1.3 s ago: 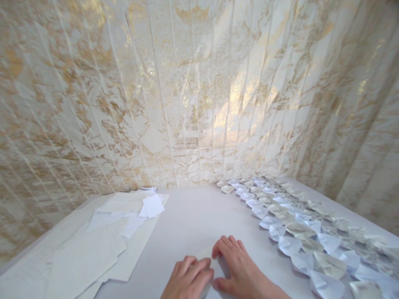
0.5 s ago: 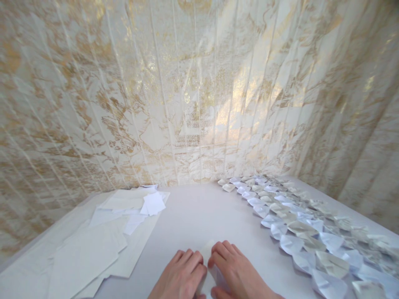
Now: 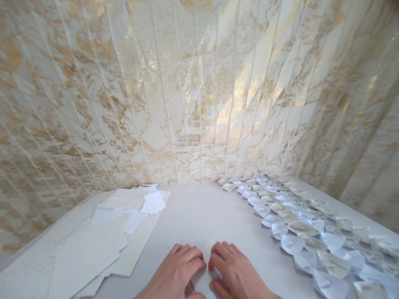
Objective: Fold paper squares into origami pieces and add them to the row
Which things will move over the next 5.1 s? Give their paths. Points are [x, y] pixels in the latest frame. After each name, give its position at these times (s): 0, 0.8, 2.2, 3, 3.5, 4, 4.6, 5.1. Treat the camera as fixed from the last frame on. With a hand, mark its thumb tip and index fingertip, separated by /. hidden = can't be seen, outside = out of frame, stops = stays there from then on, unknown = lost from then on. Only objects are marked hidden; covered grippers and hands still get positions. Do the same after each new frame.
left hand: [204, 298]/[205, 278] [193, 298]/[203, 277] [197, 260]/[203, 267] unknown
right hand: [217, 283]/[209, 275] [217, 279]/[211, 276] [220, 276]/[209, 288] [221, 276]/[209, 289] [219, 263]/[206, 259] [218, 278]/[202, 262] [226, 265]/[210, 263] [222, 263]/[210, 259]

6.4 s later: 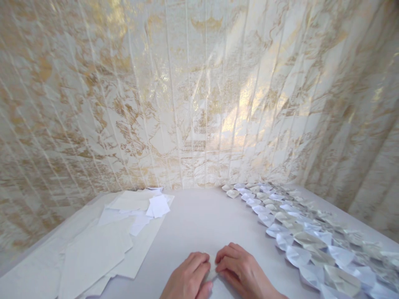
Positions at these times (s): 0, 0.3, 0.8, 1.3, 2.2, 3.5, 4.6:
cream origami paper: [212, 269] [211, 270] [207, 271] [203, 273] [212, 273] [209, 257] [210, 261]
left hand: [207, 283]/[214, 270] [205, 286]/[212, 276] [195, 275]/[199, 280] [197, 273]/[197, 270] [192, 273]/[206, 265] [207, 254]/[204, 258] [198, 263]/[199, 272]
right hand: [220, 269]/[216, 278] [224, 274]/[221, 283] [217, 273]/[211, 275] [213, 270]/[210, 268] [234, 263]/[222, 253] [214, 262]/[215, 264] [225, 260]/[225, 270]

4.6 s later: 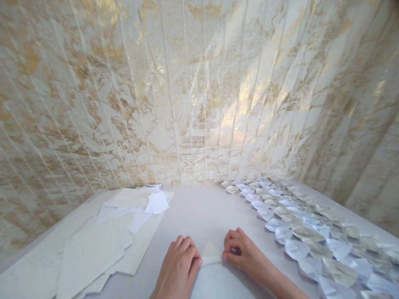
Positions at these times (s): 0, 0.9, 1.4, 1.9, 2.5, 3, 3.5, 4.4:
left hand: [198, 258]/[199, 267] [195, 258]/[202, 256] [193, 270]/[201, 264] unknown
right hand: [225, 254]/[225, 264] [218, 257]/[209, 258] [221, 261]/[224, 271] [232, 255]/[216, 254] [212, 255]/[210, 259] [217, 251]/[203, 248] [216, 251]/[202, 240] [215, 243]/[209, 247]

